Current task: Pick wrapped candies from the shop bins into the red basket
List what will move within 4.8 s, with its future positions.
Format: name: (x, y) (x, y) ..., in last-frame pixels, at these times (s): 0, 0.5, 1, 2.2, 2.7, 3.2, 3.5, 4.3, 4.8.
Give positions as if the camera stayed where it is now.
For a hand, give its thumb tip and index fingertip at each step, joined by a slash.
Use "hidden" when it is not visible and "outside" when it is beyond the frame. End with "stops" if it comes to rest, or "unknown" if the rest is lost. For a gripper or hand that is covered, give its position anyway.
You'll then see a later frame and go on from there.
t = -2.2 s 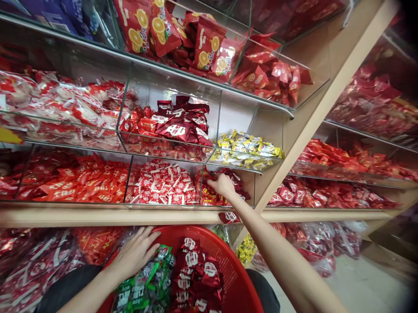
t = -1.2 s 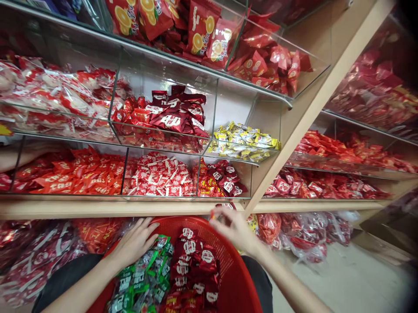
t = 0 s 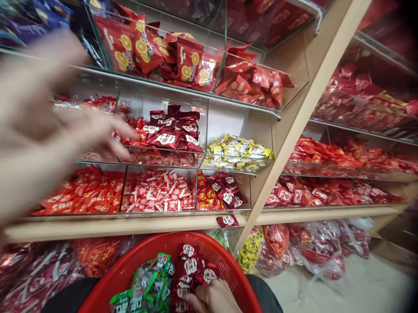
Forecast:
bunch of red and gold candies: hidden hidden hidden hidden hidden (202, 177) (202, 178) (220, 193) hidden
right hand: (189, 299)/(200, 309) (189, 301)/(201, 311) (201, 274)/(194, 272) (206, 183)/(201, 175) (202, 185)/(198, 174) (195, 180)/(201, 180) (192, 184)/(199, 179) (211, 197)/(215, 198) outside

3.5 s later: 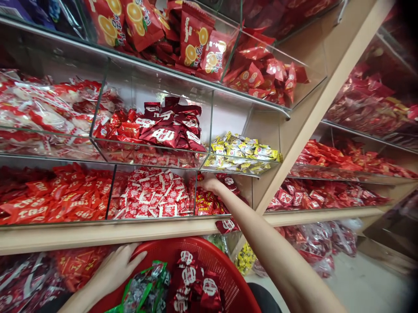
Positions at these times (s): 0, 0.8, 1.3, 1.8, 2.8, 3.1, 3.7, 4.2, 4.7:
bunch of red and gold candies: (201, 178) (222, 197) hidden hidden hidden hidden hidden hidden hidden
left hand: (143, 252)/(145, 245) (147, 253)/(149, 243) (148, 254)/(148, 246) (147, 254)/(148, 244) (154, 252)/(154, 243) (160, 252)/(162, 243) (155, 251)/(157, 243) stops
right hand: (190, 185)/(197, 180) (212, 201)/(216, 202) outside outside (231, 196)/(234, 191) (221, 197)/(227, 191) (216, 199)/(217, 196) (212, 191)/(216, 190) (205, 204)/(201, 197)

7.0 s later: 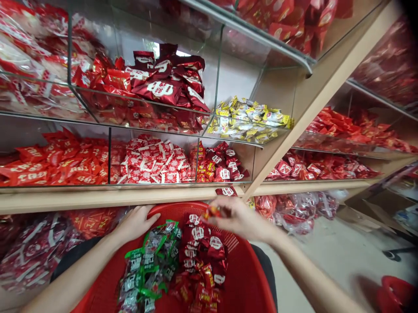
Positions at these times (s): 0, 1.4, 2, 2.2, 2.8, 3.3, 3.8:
bunch of red and gold candies: hidden hidden hidden hidden (207, 162) (201, 162) (223, 199)
right hand: (209, 221)/(212, 222) (213, 169)/(211, 166) (203, 181)/(201, 170) (203, 181)/(200, 171) (203, 167)/(207, 167) (191, 168)/(198, 167) (215, 206)/(217, 209)

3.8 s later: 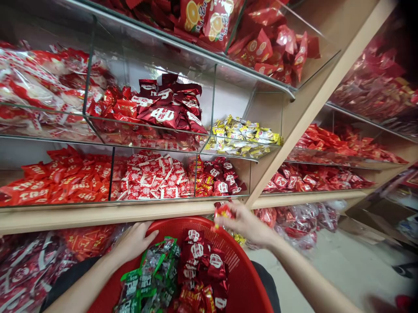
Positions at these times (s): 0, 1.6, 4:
right hand: (215, 221)/(216, 224) (229, 218)/(225, 219) unknown

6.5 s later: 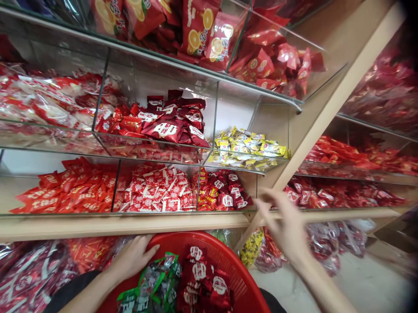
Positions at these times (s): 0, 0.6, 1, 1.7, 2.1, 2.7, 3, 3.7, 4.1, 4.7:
bunch of red and gold candies: hidden hidden hidden hidden hidden (210, 195) (228, 259) outside hidden hidden

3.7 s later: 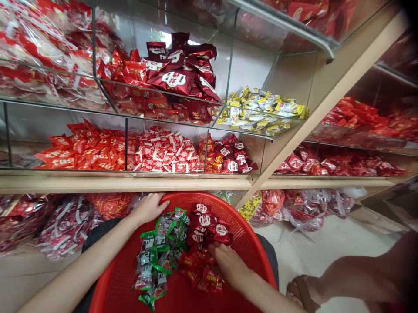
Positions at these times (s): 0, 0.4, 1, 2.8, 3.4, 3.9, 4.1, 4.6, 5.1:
right hand: (215, 268)/(209, 256) (212, 254)/(205, 249) (220, 270)/(213, 256) (254, 176)/(246, 173) (216, 167)/(214, 162) (211, 156)/(212, 148) (206, 157)/(204, 149) (206, 158)/(202, 153) (203, 152)/(203, 148)

